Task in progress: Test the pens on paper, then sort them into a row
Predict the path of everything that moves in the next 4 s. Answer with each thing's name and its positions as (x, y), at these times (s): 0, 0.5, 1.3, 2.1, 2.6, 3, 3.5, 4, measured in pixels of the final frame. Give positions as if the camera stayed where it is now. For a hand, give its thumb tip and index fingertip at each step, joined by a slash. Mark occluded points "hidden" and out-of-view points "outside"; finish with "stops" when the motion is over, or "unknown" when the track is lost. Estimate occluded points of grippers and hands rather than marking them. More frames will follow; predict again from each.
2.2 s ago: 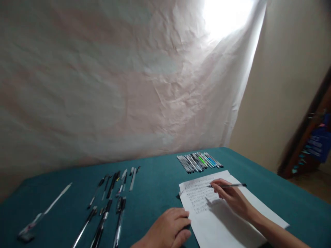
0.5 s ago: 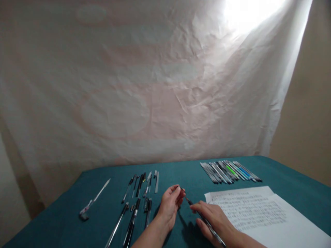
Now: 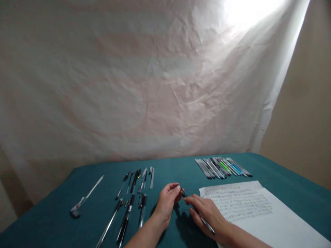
clear pen with black grip: (199, 214) (201, 215) (197, 212) (189, 190) (244, 168) (243, 168) stops
dark pen cap: (182, 192) (185, 193) (181, 190) (177, 180) hidden hidden hidden hidden
left hand: (180, 187)/(179, 186) (182, 189)/(181, 188) (179, 187)/(178, 185) (173, 183)/(169, 180) (174, 184)/(173, 182) (176, 185)/(175, 184) (158, 177)/(161, 172) (162, 172)/(160, 169)
right hand: (193, 212)/(185, 205) (195, 208)/(185, 202) (192, 210)/(183, 200) (201, 198)/(202, 202) (249, 170)/(251, 174) unknown

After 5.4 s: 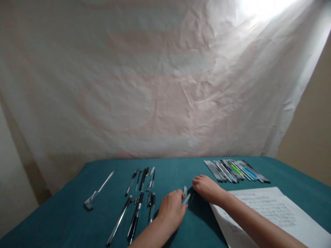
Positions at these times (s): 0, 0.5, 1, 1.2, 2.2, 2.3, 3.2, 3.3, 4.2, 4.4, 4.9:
frosted pen barrel: (186, 200) (176, 186) (177, 187) (179, 186) (176, 187) stops
small black end plug: hidden (182, 197) (182, 197) (183, 195) (190, 188) (191, 187) (191, 189) stops
left hand: (185, 205)/(187, 201) (172, 181)/(173, 182) (173, 184)/(174, 185) (175, 184)/(175, 186) (173, 187)/(173, 188) (173, 187)/(173, 188) (174, 187)/(174, 189) (175, 187)/(174, 188) stops
right hand: (196, 190)/(198, 193) (201, 189)/(198, 186) (201, 193)/(196, 189) (194, 194)/(187, 187) (192, 198)/(186, 195) (195, 193)/(191, 189) (194, 192)/(192, 190) (194, 192)/(191, 190) (194, 192)/(194, 197) (194, 193)/(194, 202) (193, 194)/(193, 196)

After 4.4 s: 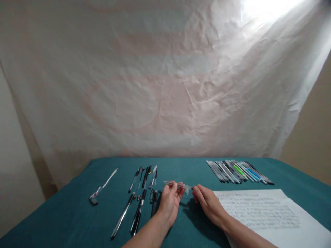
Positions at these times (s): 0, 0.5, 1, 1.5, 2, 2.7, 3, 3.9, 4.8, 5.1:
frosted pen barrel: (179, 185) (179, 184) (180, 184) (181, 182) (184, 181) (182, 180) (193, 194) outside outside outside
small black end plug: (193, 188) (192, 187) (193, 188) (195, 188) (197, 186) (195, 188) (225, 192) outside outside outside
left hand: (176, 184)/(175, 184) (176, 183)/(175, 183) (178, 183)/(176, 183) (181, 182)/(179, 181) (183, 182)/(182, 180) (182, 180)/(180, 177) (195, 188)/(196, 188) outside/(243, 237) unknown
right hand: (196, 190)/(196, 199) (195, 190)/(195, 193) (196, 190)/(196, 193) (197, 189)/(197, 195) (200, 187)/(200, 194) (199, 182)/(197, 197) (198, 188)/(190, 180) (308, 210)/(311, 217) (308, 212)/(316, 221) (309, 212)/(317, 221)

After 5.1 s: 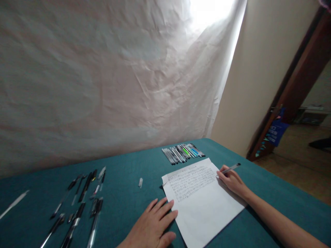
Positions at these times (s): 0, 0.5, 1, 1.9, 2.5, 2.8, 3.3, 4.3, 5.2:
frosted pen barrel: (229, 169) (229, 169) (233, 168) (157, 190) (151, 199) (152, 197) (154, 200) (142, 182) (199, 151)
frosted pen cap: (141, 183) (141, 183) (141, 183) (142, 180) (143, 178) (147, 179) (150, 183) (138, 179) (194, 147)
small black end plug: (239, 164) (238, 164) (245, 163) (177, 194) (174, 206) (173, 205) (173, 210) hidden hidden
left hand: (173, 239)/(180, 214) (172, 238)/(179, 213) (173, 238)/(179, 214) (140, 186)/(145, 179) (139, 177)/(140, 175) (142, 178)/(144, 176) (145, 179)/(148, 178) (132, 177)/(133, 176) (137, 177)/(138, 177)
right hand: (219, 172)/(222, 177) (219, 172)/(222, 176) (221, 169)/(223, 174) (158, 185)/(157, 187) (158, 197)/(154, 195) (157, 196)/(154, 194) (158, 196)/(148, 192) (161, 184)/(158, 183) (204, 153)/(205, 155)

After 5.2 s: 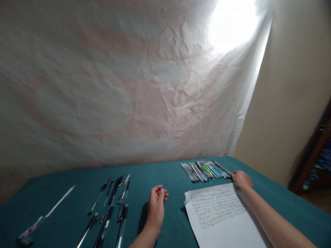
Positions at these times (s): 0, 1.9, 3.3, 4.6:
clear labeled pen barrel: (123, 196) hidden hidden (152, 198)
left hand: (163, 188)/(163, 187) (133, 179)/(131, 177) (159, 201)/(159, 193) (153, 186)/(154, 185)
right hand: (231, 172)/(231, 175) (162, 219)/(156, 223) (166, 218)/(157, 218) (175, 217)/(169, 207)

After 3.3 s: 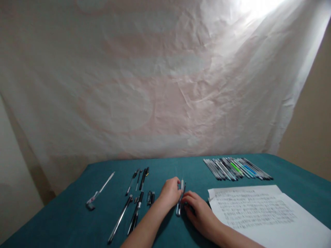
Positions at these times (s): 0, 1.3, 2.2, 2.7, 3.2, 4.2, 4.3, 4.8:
clear labeled pen barrel: hidden (175, 188) (185, 209) (187, 210) (186, 212) (175, 199) (176, 199) (177, 201)
black ink refill: (153, 178) (153, 178) (198, 188) (196, 177) (191, 181) (174, 181) (175, 180) (177, 181)
left hand: (181, 192)/(182, 185) (176, 178)/(176, 177) (186, 194)/(188, 189) (189, 199)/(192, 195) (189, 200)/(194, 199) (177, 189)/(180, 185) (177, 189)/(180, 185) (179, 190)/(181, 186)
right hand: (189, 208)/(181, 207) (198, 210)/(192, 199) (201, 187)/(201, 192) (199, 179)/(195, 182) (192, 186)/(188, 189) (185, 189)/(184, 189) (184, 189)/(184, 189) (185, 192)/(184, 191)

